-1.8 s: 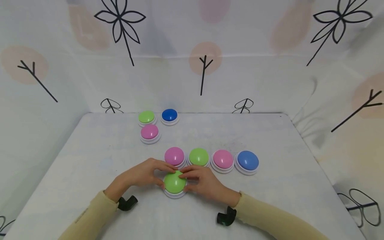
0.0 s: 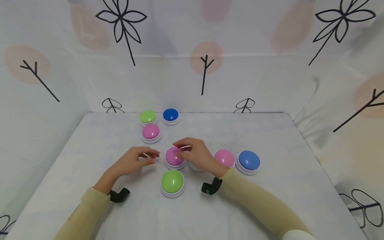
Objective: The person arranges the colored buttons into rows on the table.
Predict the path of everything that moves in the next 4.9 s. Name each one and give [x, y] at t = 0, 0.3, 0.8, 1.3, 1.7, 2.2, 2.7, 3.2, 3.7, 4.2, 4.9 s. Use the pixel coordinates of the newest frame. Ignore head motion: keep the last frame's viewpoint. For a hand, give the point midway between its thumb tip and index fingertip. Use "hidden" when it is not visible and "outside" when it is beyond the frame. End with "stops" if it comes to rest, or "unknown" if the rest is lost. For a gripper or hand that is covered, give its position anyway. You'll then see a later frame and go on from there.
pink button with white base: [151, 133] [151, 133] [151, 133] [151, 133] [151, 133] [152, 133] [153, 133] [153, 131] [159, 131] [166, 134] [177, 140]
left hand: [162, 158] [155, 143] [151, 132] [154, 132] [154, 133] [154, 133] [155, 133] [155, 131] [162, 131] [168, 134] [178, 139]
right hand: [180, 150] [172, 140] [167, 127] [166, 129] [162, 130] [161, 131] [162, 131] [162, 129] [169, 129] [175, 134] [187, 138]

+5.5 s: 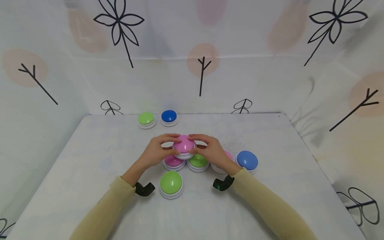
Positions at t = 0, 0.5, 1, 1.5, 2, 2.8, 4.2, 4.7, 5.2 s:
pink button with white base: [184, 146] [190, 150] [196, 160] [200, 167] [203, 174] [201, 183] stops
left hand: [186, 146] [190, 151] [195, 159] [201, 166] [203, 173] [203, 182] [201, 180] [195, 167] [180, 144]
right hand: [194, 144] [200, 149] [206, 160] [210, 169] [212, 175] [210, 185] [208, 184] [210, 171] [207, 151]

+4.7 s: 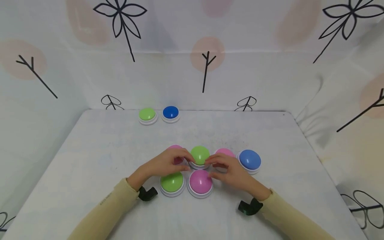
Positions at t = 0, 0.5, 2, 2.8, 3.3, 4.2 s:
dark blue button with white base: [171, 114] [171, 114] [171, 114] [172, 113] [176, 111] [192, 118]
left hand: [197, 166] [182, 142] [172, 110] [174, 114] [178, 111] [192, 117]
right hand: [213, 171] [210, 150] [185, 112] [182, 114] [184, 112] [200, 117]

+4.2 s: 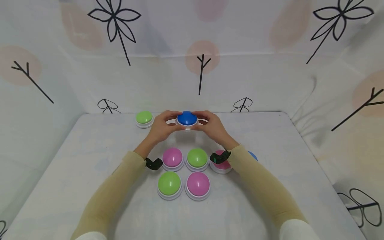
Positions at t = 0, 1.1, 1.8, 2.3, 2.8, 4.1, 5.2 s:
dark blue button with white base: [187, 120] [213, 145] [227, 164] [230, 179] [228, 187] [225, 188] [221, 187]
left hand: [188, 119] [214, 144] [227, 162] [231, 177] [230, 185] [226, 180] [160, 124]
right hand: [196, 119] [225, 145] [238, 165] [241, 179] [239, 187] [237, 181] [199, 125]

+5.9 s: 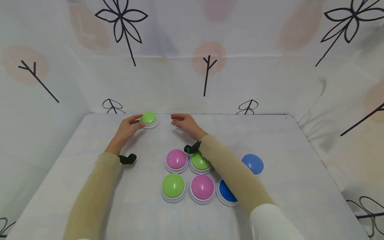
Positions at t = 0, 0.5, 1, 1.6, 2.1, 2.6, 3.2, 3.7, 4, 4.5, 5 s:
green button with white base: [149, 119] [149, 119] [153, 118] [158, 116] [166, 118] [184, 124] [221, 144] [248, 168] [260, 184] [260, 193] [259, 193]
left hand: [148, 120] [150, 120] [153, 119] [158, 116] [166, 118] [184, 123] [221, 143] [250, 166] [259, 180] [261, 191] [260, 189]
right hand: [176, 119] [164, 121] [164, 119] [168, 116] [175, 117] [192, 123] [231, 143] [259, 167] [272, 181] [272, 192] [270, 191]

